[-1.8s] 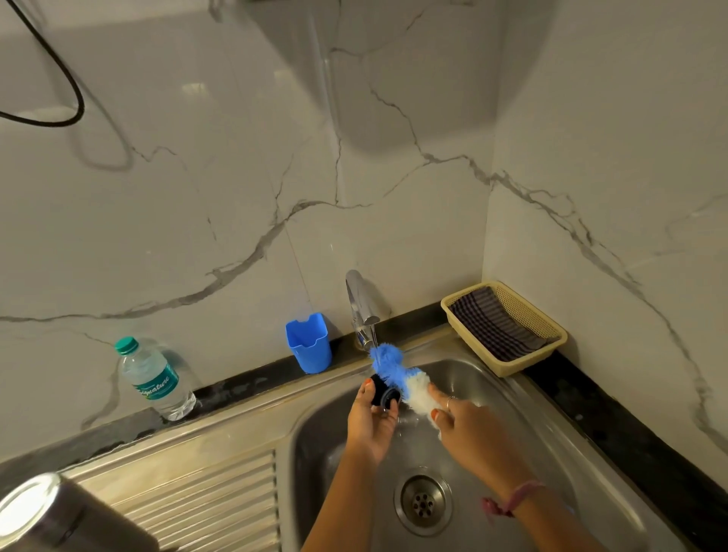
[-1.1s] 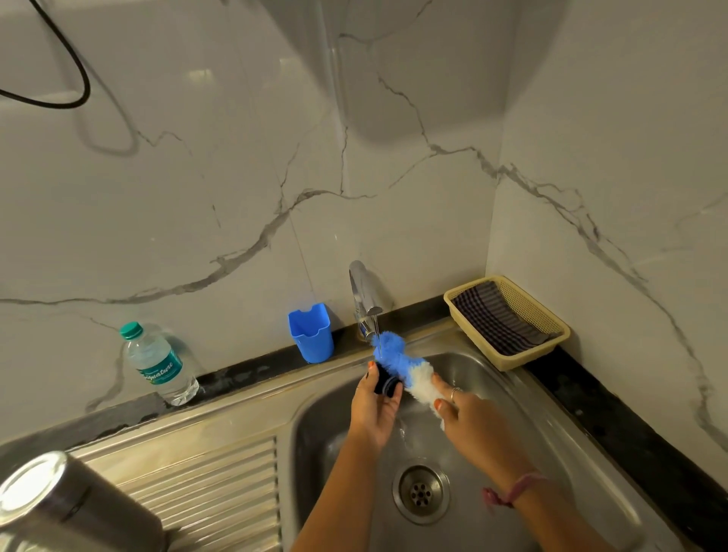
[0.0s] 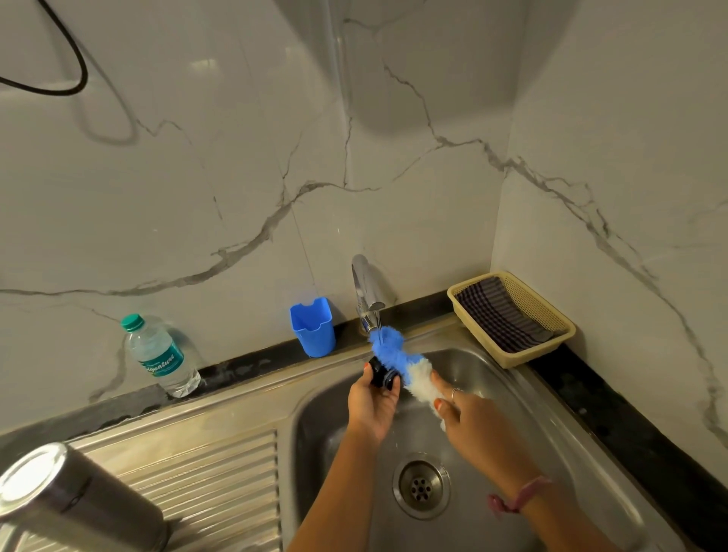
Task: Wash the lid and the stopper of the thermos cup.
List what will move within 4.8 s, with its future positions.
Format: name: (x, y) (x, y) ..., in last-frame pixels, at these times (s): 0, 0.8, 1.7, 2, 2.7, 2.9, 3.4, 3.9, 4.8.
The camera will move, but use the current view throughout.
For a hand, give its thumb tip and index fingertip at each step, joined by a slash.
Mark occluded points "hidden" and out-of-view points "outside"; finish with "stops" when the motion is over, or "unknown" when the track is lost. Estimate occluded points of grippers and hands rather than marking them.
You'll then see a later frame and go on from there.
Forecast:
black thermos stopper: (383, 373) (387, 371) (382, 371) (377, 374) (388, 381) (385, 385) (390, 392) (394, 386) (388, 385)
left hand: (373, 369)/(386, 364) (381, 361)/(393, 362) (372, 365)/(388, 363) (371, 364)/(383, 362) (379, 368)/(390, 368) (379, 369)/(388, 371) (379, 374)/(390, 376) (387, 377)/(394, 377) (380, 371)/(390, 373)
right hand: (437, 395)/(430, 363) (445, 391)/(440, 361) (448, 402)/(444, 371) (446, 404)/(441, 373) (438, 382)/(429, 353) (449, 390)/(439, 361) (438, 395)/(423, 360) (441, 393)/(431, 364) (435, 396)/(426, 357)

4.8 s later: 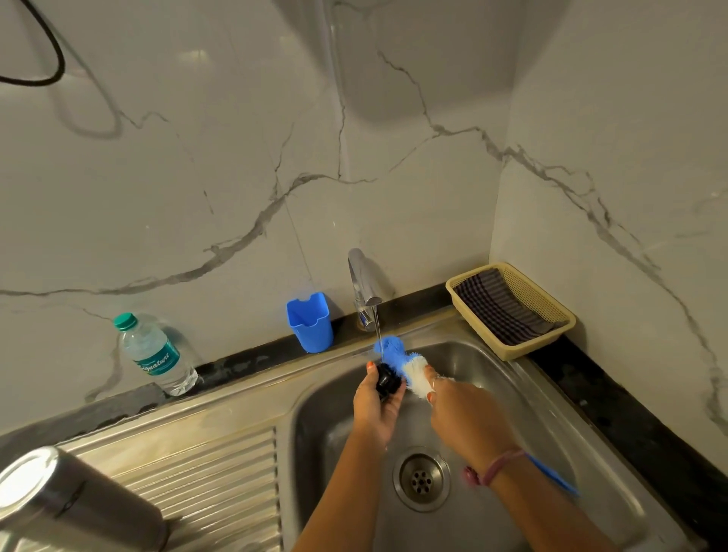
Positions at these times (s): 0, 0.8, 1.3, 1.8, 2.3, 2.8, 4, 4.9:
blue and white bottle brush: (417, 376) (414, 384) (418, 379) (421, 372) (428, 377) (429, 376) (431, 386) (431, 384)
black thermos stopper: (387, 380) (374, 378) (380, 378) (382, 377) (386, 380) (387, 379) (366, 383) (371, 382)
left hand: (378, 366)/(388, 368) (369, 364)/(380, 365) (374, 367)/(384, 368) (376, 370)/(384, 370) (393, 381)/(389, 375) (396, 382)/(386, 366) (354, 373)/(371, 380) (357, 379)/(372, 382)
right hand: (434, 391)/(425, 351) (431, 400)/(423, 355) (431, 389)/(422, 353) (434, 381)/(427, 350) (442, 386)/(434, 354) (443, 383)/(443, 378) stops

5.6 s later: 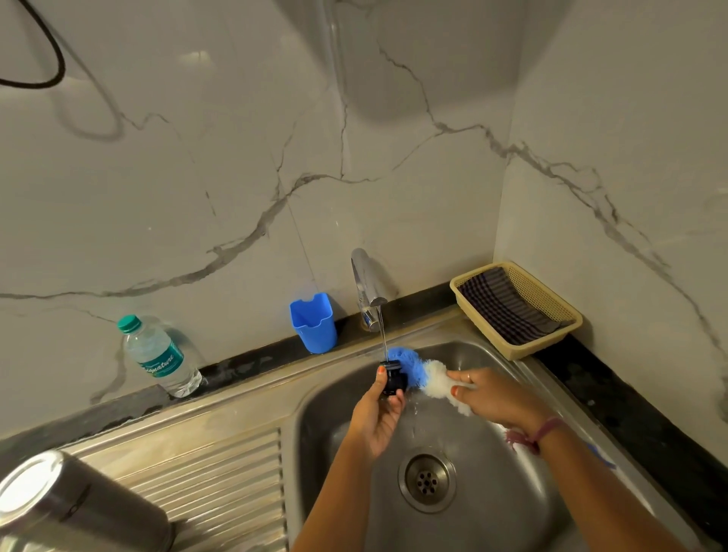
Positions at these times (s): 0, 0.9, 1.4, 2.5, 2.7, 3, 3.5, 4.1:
blue and white bottle brush: (437, 380) (444, 383) (450, 390) (427, 376) (423, 382) (442, 383) (476, 406) (468, 391)
black thermos stopper: (392, 378) (400, 381) (390, 385) (394, 385) (381, 385) (403, 379) (383, 373) (386, 363)
left hand: (385, 374)/(396, 379) (391, 374)/(405, 384) (388, 374)/(388, 378) (402, 396)/(388, 374) (389, 392)/(377, 376) (417, 389)/(397, 367) (399, 383)/(377, 359) (394, 380)/(363, 328)
right hand: (452, 390)/(446, 372) (459, 393)/(453, 377) (462, 405)/(458, 377) (440, 386)/(438, 371) (436, 390)/(433, 369) (454, 392)/(450, 378) (486, 421)/(485, 404) (476, 408)/(477, 394)

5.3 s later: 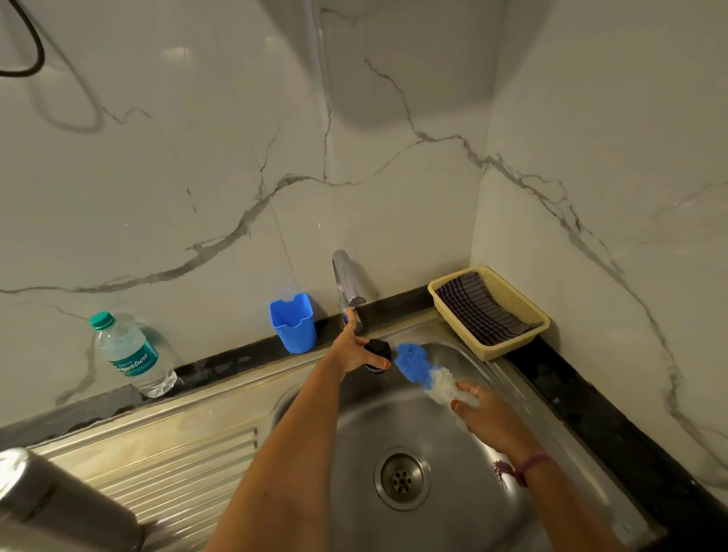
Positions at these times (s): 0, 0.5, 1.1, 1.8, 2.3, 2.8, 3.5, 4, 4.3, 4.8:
blue and white bottle brush: (444, 386) (432, 391) (383, 429) (361, 450) (356, 454) (355, 455) (360, 468) (397, 454) (426, 433) (450, 399)
black thermos stopper: (377, 355) (366, 375) (308, 443) (207, 490) stops
steel thermos lid: hidden outside outside outside outside outside outside (259, 545) (324, 481) (368, 382)
left hand: (386, 368)/(347, 316) (383, 393)/(336, 347) (329, 464)/(283, 417) (226, 504)/(191, 472) (228, 504)/(190, 469) (224, 540)/(186, 509) outside outside/(247, 499) (350, 489)/(306, 433) (378, 378)/(349, 318)
right hand: (449, 395)/(452, 384) (443, 407)/(440, 391) (392, 448)/(389, 431) (370, 470)/(368, 449) (364, 476)/(366, 453) (365, 480)/(366, 459) (372, 489)/(368, 477) (408, 477)/(408, 455) (438, 451)/(435, 449) (460, 413)/(456, 405)

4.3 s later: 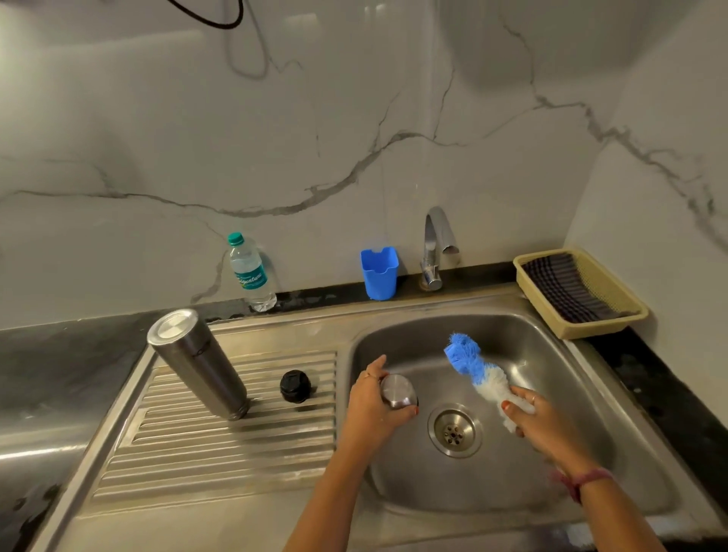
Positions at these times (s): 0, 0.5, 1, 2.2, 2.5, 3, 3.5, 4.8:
blue and white bottle brush: (493, 384) (522, 359) (522, 351) (516, 354) (513, 354) (512, 360) (496, 356) (479, 333)
steel thermos lid: (398, 393) (445, 327) (439, 314) (440, 330) (436, 333) (439, 338) (438, 340) (440, 327)
left hand: (417, 408)/(384, 357) (453, 328)/(434, 271) (452, 311)/(439, 261) (442, 326)/(428, 277) (444, 330)/(426, 283) (448, 333)/(430, 331) (437, 328)/(440, 342) (441, 316)/(445, 330)
right hand: (502, 401)/(499, 399) (530, 373)/(527, 367) (531, 367)/(532, 354) (525, 371)/(524, 357) (522, 370)/(522, 356) (522, 375)/(521, 356) (510, 364)/(502, 346) (502, 341)/(484, 319)

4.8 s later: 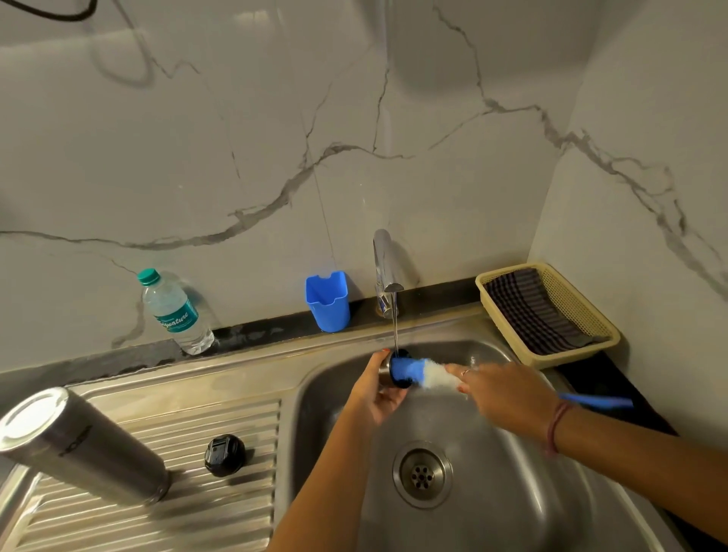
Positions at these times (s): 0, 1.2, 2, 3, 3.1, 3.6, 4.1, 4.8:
blue and white bottle brush: (437, 376) (442, 385) (443, 379) (436, 381) (444, 389) (442, 384) (443, 380) (438, 389)
right hand: (462, 385)/(442, 359) (486, 393)/(440, 370) (459, 377)/(452, 377) (457, 386)/(448, 392) (463, 393)/(453, 393) (461, 383)/(448, 365) (495, 403)/(460, 371) (454, 396)/(448, 375)

